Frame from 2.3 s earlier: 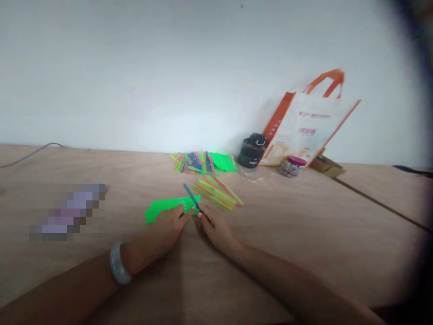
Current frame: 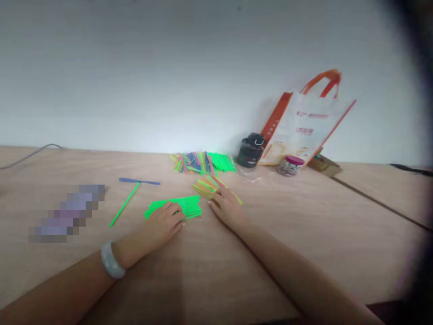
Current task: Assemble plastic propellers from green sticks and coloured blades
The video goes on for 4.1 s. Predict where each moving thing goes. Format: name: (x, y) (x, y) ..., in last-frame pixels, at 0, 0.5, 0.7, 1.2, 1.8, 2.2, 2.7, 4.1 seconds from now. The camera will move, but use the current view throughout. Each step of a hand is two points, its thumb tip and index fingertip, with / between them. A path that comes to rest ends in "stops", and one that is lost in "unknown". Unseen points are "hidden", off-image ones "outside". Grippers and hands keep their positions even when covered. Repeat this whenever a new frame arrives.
orange propeller blade: hidden hidden hidden hidden hidden (212, 190) (193, 201) (191, 204)
left hand: (183, 222)/(184, 220) (188, 223)/(186, 223) (187, 223)/(186, 223) (189, 224)/(188, 223) (188, 224)/(188, 223) (184, 219)/(191, 214) (184, 214)/(191, 206) (176, 218)/(190, 210)
right hand: (211, 201)/(211, 201) (211, 198)/(211, 201) (210, 198)/(211, 200) (210, 198)/(211, 200) (215, 195)/(213, 194) (217, 194)/(210, 192) (198, 206)/(197, 212) (195, 217)/(184, 208)

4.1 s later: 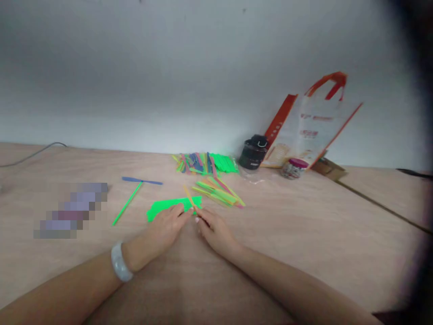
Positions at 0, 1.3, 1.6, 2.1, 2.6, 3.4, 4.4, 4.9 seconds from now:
orange propeller blade: (194, 206) (138, 184) stops
green plastic stick: (172, 218) hidden (123, 205) (123, 205) (123, 205) (123, 205) (123, 205) hidden
green propeller blade: hidden hidden hidden (213, 190) (201, 196) (197, 204) (166, 177) (141, 182)
green plastic stick: hidden hidden hidden (175, 219) (171, 220) (172, 218) (149, 198) (130, 201)
left hand: (179, 219)/(192, 212) (137, 191)/(139, 187) (163, 198)/(165, 191) (188, 221)/(185, 219) (189, 217)/(189, 216) (183, 216)/(193, 208) (165, 197)/(172, 189) (137, 192)/(136, 189)
right hand: (198, 219)/(187, 209) (220, 197)/(216, 195) (221, 197)/(217, 193) (222, 195)/(218, 193) (210, 203)/(202, 198) (201, 212)/(193, 205) (201, 209)/(195, 199) (206, 205)/(200, 200)

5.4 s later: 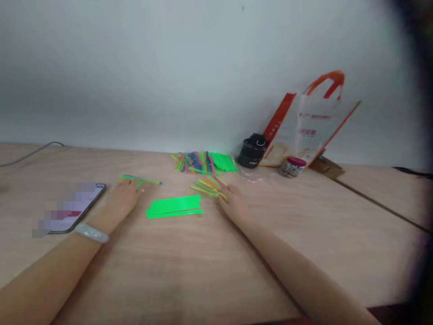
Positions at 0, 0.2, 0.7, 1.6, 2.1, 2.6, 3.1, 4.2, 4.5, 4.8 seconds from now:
yellow propeller blade: hidden hidden (213, 191) (195, 199) (195, 202) (196, 203) (193, 202) (138, 180) stops
green plastic stick: hidden hidden (175, 218) (172, 218) (172, 218) (172, 218) (171, 218) (128, 201) stops
right hand: (219, 195)/(215, 192) (217, 196)/(215, 192) (219, 195)/(219, 195) (203, 206)/(196, 205) (200, 209)/(194, 211) (200, 212)/(191, 210) (198, 212)/(189, 204) (219, 196)/(215, 192) (224, 192)/(222, 191) (223, 192)/(222, 191)

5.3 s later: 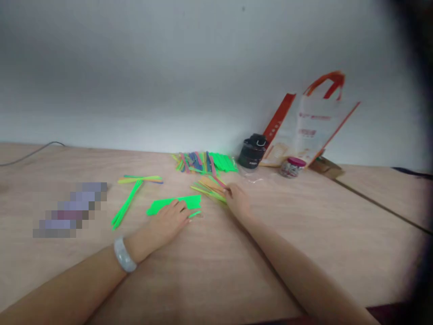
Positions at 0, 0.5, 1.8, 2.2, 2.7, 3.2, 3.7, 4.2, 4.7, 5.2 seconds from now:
orange propeller blade: (216, 189) hidden (195, 202) (195, 202) (193, 203) (136, 177) (137, 182) stops
green plastic stick: (174, 219) (170, 217) (171, 216) (171, 217) (170, 217) (154, 214) (136, 212) (118, 209) stops
left hand: (190, 220)/(191, 215) (189, 216)/(189, 214) (187, 211)/(191, 210) (185, 212)/(193, 211) (186, 212)/(191, 211) (141, 183)/(140, 181) (139, 185)/(135, 183) (182, 213)/(184, 206) (188, 218)/(186, 216) (187, 214)/(189, 211)

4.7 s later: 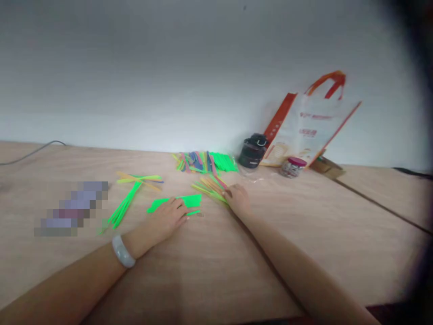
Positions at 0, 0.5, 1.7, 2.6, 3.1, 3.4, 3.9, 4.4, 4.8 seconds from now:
orange propeller blade: (223, 190) (219, 185) (197, 201) (186, 191) (136, 180) (137, 181) stops
green plastic stick: (174, 217) (173, 215) (173, 215) (165, 211) (148, 211) (137, 211) (121, 211) stops
left hand: (188, 217)/(186, 215) (188, 213)/(190, 210) (183, 214)/(194, 206) (172, 207)/(186, 197) (138, 185)/(139, 184) unknown
right hand: (225, 191)/(225, 192) (224, 189)/(219, 183) (201, 209)/(192, 203) (201, 207)/(195, 197) (207, 201)/(201, 196) (222, 192)/(217, 189) (228, 190)/(227, 187) (228, 191)/(223, 189) (230, 191)/(226, 192)

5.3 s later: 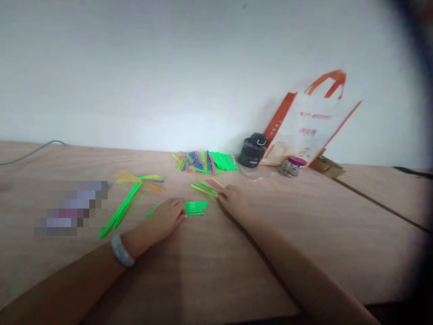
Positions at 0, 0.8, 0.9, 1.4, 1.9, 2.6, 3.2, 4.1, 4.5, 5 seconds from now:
yellow propeller blade: (214, 191) (202, 193) (202, 193) (195, 199) (194, 200) (193, 201) (144, 175) (144, 179) stops
green plastic stick: (175, 216) (173, 208) (173, 208) (163, 215) (163, 215) (161, 217) (147, 213) (127, 208) stops
green plastic stick: hidden hidden hidden hidden hidden hidden hidden (175, 215) (170, 223) (171, 217)
left hand: (185, 214)/(185, 214) (183, 209)/(193, 201) (182, 209)/(192, 200) (184, 208)/(193, 202) (185, 208)/(194, 203) (183, 207)/(191, 204) (144, 181)/(144, 179) (188, 220)/(190, 218) (190, 220)/(192, 219) (188, 214)/(194, 208)
right hand: (219, 194)/(218, 196) (211, 204)/(201, 196) (211, 204)/(201, 197) (204, 208)/(194, 199) (199, 207)/(190, 202) (196, 212)/(188, 201) (198, 210)/(192, 200) (216, 197)/(213, 193) (217, 195)/(215, 195) (212, 195)/(206, 192)

